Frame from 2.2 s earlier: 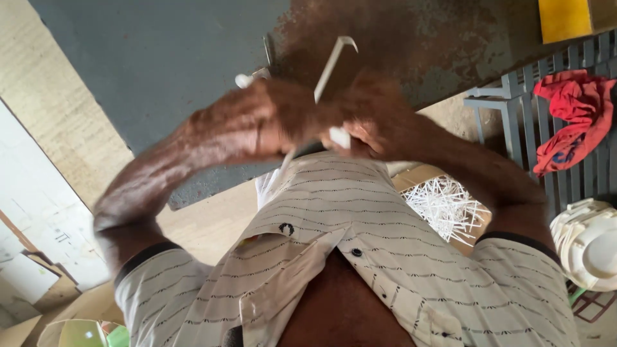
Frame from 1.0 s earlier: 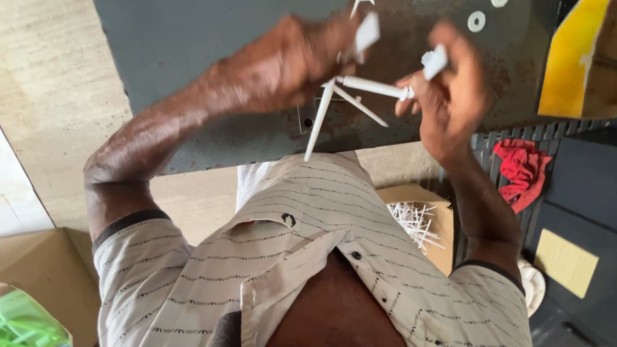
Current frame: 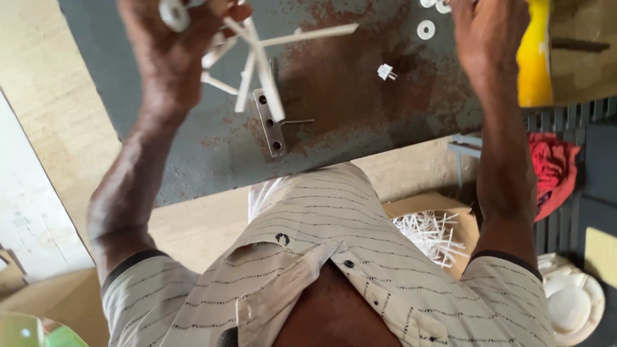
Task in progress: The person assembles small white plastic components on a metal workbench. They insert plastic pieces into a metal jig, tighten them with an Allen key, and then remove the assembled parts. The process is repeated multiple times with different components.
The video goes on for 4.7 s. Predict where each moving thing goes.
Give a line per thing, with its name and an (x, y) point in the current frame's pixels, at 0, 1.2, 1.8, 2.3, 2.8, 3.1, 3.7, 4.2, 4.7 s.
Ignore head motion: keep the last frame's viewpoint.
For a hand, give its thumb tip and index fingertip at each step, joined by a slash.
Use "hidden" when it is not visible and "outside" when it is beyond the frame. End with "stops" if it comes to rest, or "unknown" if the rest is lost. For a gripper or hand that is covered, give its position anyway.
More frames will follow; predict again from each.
white branched plastic sprue: (255, 44) (294, 87) (282, 120) (254, 119) (286, 135) (283, 132) (202, 82) (258, 96) (278, 105)
white plastic cap with metal pin: hidden (328, 81) (309, 74) (295, 68) hidden hidden hidden (357, 83) (364, 83)
white plastic washer: (174, 13) (352, 57) (389, 66) (413, 71) (392, 58) stops
white plastic spindle: (218, 52) (339, 104) (329, 128) (309, 76) (325, 97) (335, 111) (261, 95) (300, 73) (315, 89)
left hand: (207, 8)/outside (329, 63)/(323, 48) (316, 100)/(309, 101) (280, 29)/(273, 21) (332, 96)/(316, 32) (341, 92)/(332, 32) (250, 92)/(257, 57) (257, 35)/(252, 24) (294, 92)/(254, 2)
right hand: (463, 17)/(482, 7) (347, 73)/(358, 47) (339, 114)/(338, 108) (379, 73)/(398, 49) (328, 87)/(323, 69) (336, 110)/(328, 80) (346, 118)/(345, 128) (342, 91)/(336, 73) (339, 80)/(339, 68)

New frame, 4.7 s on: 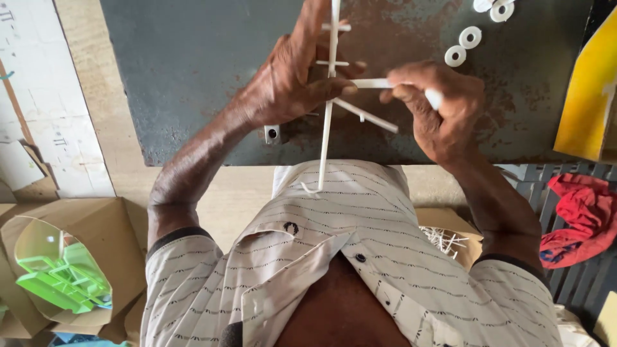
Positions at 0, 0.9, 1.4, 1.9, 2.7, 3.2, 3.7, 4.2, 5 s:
white branched plastic sprue: (331, 96) (213, 31) (390, 90) hidden hidden hidden hidden hidden hidden
metal jig block: (273, 133) (273, 133) (273, 133) (273, 133) (409, 169) (379, 170) (453, 205) (448, 209) (379, 220)
white plastic cap with metal pin: (421, 80) (433, 81) hidden hidden (518, 146) (556, 161) (471, 167) (458, 165) (378, 152)
left hand: (348, 84)/outside (226, 46)/outside outside outside (406, 172)/(371, 135) (375, 174)/(353, 168) (428, 174)/(428, 162) (441, 183)/(442, 166) (362, 168)/(394, 163)
right hand: (401, 79)/(402, 64) (497, 45)/(507, 39) (404, 117)/(421, 101) (468, 292)/(478, 312) (525, 160)/(536, 140) (574, 179)/(583, 150) (466, 184)/(486, 167) (456, 187)/(467, 168) (441, 182)/(449, 175)

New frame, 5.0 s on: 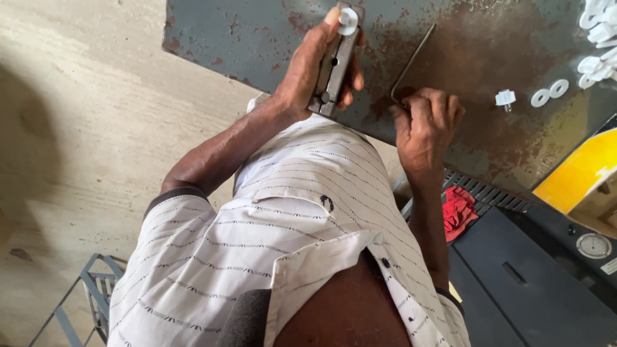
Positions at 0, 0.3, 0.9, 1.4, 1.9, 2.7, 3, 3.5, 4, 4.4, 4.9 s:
metal jig block: (335, 62) (347, 71) (353, 67) (357, 74) (363, 63) (405, 81) (399, 61) (413, 46) (412, 48) (403, 40) (407, 16)
L-shaped Allen key: (411, 64) (423, 69) (411, 81) (377, 60) (381, 70) (456, 61) (479, 58) (487, 52) (504, 59) (501, 56) (416, 85)
white plastic cap with metal pin: (347, 20) (363, 29) (364, 26) (366, 30) (380, 25) (416, 102) (415, 76) (435, 67) (434, 67) (425, 59) (427, 37)
left hand: (325, 10)/(360, 42) (346, 27)/(375, 61) (347, 24)/(376, 57) (346, 31)/(376, 64) (363, 35)/(357, 24) (415, 108)/(407, 59) (411, 84)/(402, 40) (435, 77)/(417, 35) (433, 63)/(420, 32) (418, 63)/(402, 28) (435, 29)/outside
right hand: (385, 105)/(399, 101) (393, 105)/(401, 105) (425, 107)/(424, 99) (389, 85)/(392, 75) (371, 114)/(378, 78) (399, 81)/(405, 84) (490, 69)/(490, 65) (498, 57)/(489, 64) (526, 55)/(498, 68) (473, 73)/(454, 83) (394, 114)/(395, 116)

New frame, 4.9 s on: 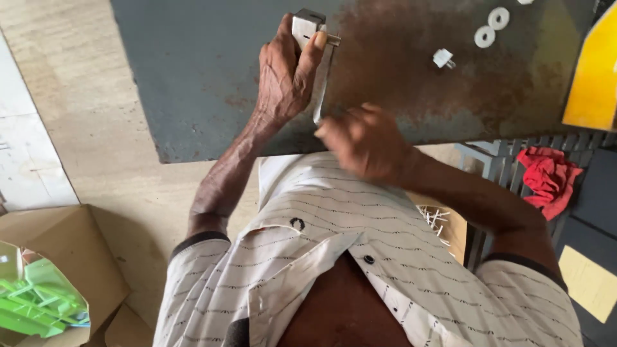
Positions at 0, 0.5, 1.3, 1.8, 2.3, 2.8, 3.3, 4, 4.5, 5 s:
metal jig block: (309, 34) (338, 49) (331, 50) (325, 51) (313, 40) (292, 63) (318, 77) (319, 71) (351, 70) (304, 84)
L-shaped Allen key: (322, 89) (346, 65) (389, 22) (374, 36) (347, 77) (364, 52) (349, 52) stops
white plastic cap with metal pin: (329, 40) (359, 57) (351, 59) (345, 61) (335, 50) (304, 43) (330, 62) (327, 46) (360, 65) hidden
left hand: (324, 34)/(303, 14) (345, 60)/(329, 40) (339, 61)/(324, 46) (337, 57)/(316, 39) (326, 47)/(313, 34) (298, 51)/(285, 39) (328, 63)/(326, 64) (322, 38)/(326, 46) (356, 63)/(346, 46) (297, 68)/(283, 51)
right hand: (338, 114)/(347, 112) (389, 35)/(391, 47) (415, 22)/(410, 36) (431, 34)/(431, 51) (374, 94)/(381, 96) (373, 99)/(379, 89) (401, 24)/(398, 19) unknown

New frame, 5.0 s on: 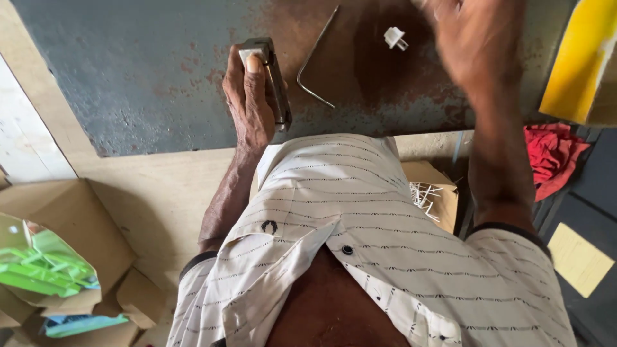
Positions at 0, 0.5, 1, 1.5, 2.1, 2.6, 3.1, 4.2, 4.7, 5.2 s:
metal jig block: (267, 79) (299, 95) (303, 97) (304, 96) (309, 95) (272, 99) (267, 101) (276, 102) (280, 97) (291, 88)
L-shaped Allen key: (311, 56) (311, 56) (311, 56) (311, 56) (311, 56) (311, 56) (321, 65) (265, 90) (269, 88) (278, 98)
white plastic cap with metal pin: (394, 38) (346, 59) (307, 72) (331, 63) (314, 74) (267, 67) (263, 67) (263, 66) (269, 61) (281, 51)
left hand: (252, 63)/(244, 45) (271, 67)/(290, 63) (310, 96)/(291, 69) (288, 82)/(295, 62) (298, 82)/(283, 58) (241, 75)/(266, 66) (243, 66)/(286, 84) (247, 67)/(287, 81) (251, 66)/(292, 81) (260, 63)/(280, 58)

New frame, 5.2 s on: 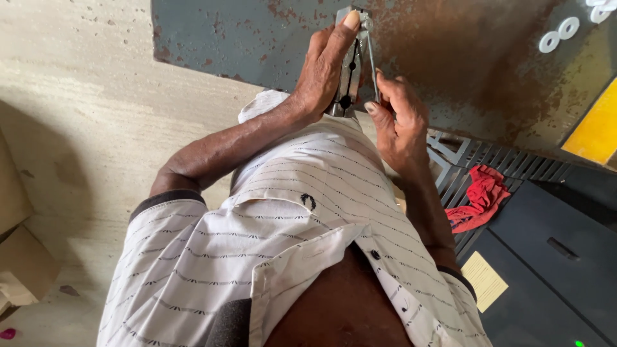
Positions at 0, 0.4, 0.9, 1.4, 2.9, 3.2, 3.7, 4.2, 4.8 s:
metal jig block: (351, 63) (357, 67) (375, 58) (440, 62) (437, 15) (454, 72) (448, 59) (454, 78) (445, 39)
L-shaped Allen key: (372, 67) (380, 76) (376, 81) (492, 41) (446, 74) (491, 62) (491, 46) (526, 72) (424, 103)
white plastic cap with metal pin: (363, 21) (379, 26) (398, 42) (449, 78) (452, 30) (460, 94) (458, 80) (464, 100) (461, 57)
left hand: (346, 21)/(349, 27) (364, 22)/(356, 22) (403, 37)/(393, 35) (443, 90)/(436, 50) (459, 31)/(435, 9) (456, 84)/(437, 46) (458, 67)/(441, 29) (457, 92)/(447, 54) (460, 62)/(445, 28)
right hand: (369, 101)/(377, 74) (367, 111)/(379, 74) (371, 117)/(377, 114) (542, 17)/(536, 18) (447, 110)/(459, 97) (503, 64)/(494, 63) (479, 68)/(478, 61) (523, 72)/(514, 71) (435, 132)/(427, 127)

